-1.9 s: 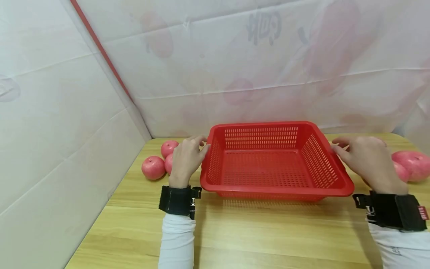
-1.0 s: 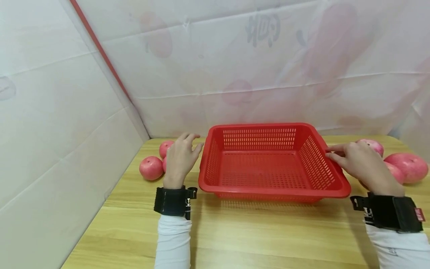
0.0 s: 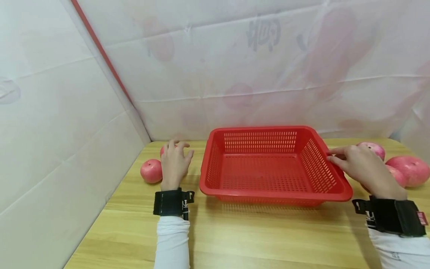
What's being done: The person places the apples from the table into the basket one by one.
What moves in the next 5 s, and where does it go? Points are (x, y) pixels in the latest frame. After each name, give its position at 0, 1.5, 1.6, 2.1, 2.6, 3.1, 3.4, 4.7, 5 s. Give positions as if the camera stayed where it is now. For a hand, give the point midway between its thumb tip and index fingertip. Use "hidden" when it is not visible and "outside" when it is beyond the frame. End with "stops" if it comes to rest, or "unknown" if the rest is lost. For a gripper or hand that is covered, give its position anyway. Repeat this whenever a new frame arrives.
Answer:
pink-red apple: (174, 166) (174, 166) (174, 166) (180, 166) (182, 167) (182, 167) (182, 167) (186, 157) (187, 152)
left hand: (192, 149) (189, 160) (189, 161) (187, 163) (190, 167) (190, 167) (191, 166) (194, 155) (194, 150)

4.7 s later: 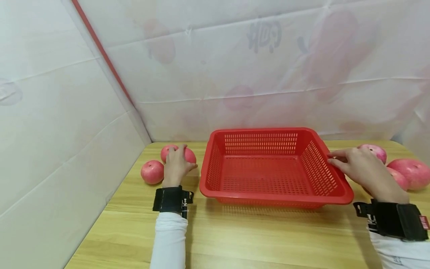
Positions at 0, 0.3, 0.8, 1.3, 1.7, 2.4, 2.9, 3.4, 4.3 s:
pink-red apple: (186, 158) (187, 153) (190, 143) (202, 131) (210, 130) (220, 131) (225, 133) (228, 135) (232, 142)
left hand: (194, 156) (194, 151) (197, 142) (209, 128) (217, 129) (228, 129) (233, 131) (236, 134) (238, 141)

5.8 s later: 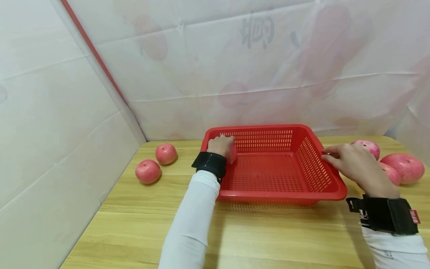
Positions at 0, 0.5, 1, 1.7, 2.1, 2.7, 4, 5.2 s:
left hand: (236, 151) (236, 149) (235, 149) (235, 147) (235, 150) (235, 143) (216, 130) (182, 141)

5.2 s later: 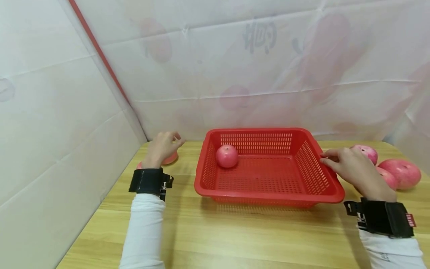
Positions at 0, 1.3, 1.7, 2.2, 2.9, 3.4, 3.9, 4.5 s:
pink-red apple: (141, 166) (141, 166) (141, 166) (141, 166) (153, 171) (152, 169) (152, 168) (152, 164)
left hand: (183, 141) (160, 154) (159, 156) (159, 160) (157, 163) stops

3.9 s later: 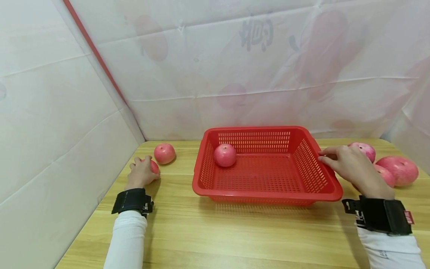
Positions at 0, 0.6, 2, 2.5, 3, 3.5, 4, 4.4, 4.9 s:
pink-red apple: (148, 169) (148, 164) (157, 150) (164, 146) (173, 141) (179, 135) (187, 131) (193, 128) (203, 126)
left hand: (155, 167) (155, 164) (165, 149) (171, 145) (180, 139) (187, 134) (195, 131) (201, 127) (211, 125)

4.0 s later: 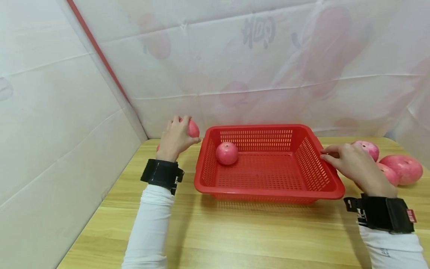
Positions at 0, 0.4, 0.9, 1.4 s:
pink-red apple: (189, 129) (195, 126) (205, 124) (213, 124)
left hand: (196, 129) (203, 125) (213, 123) (222, 123)

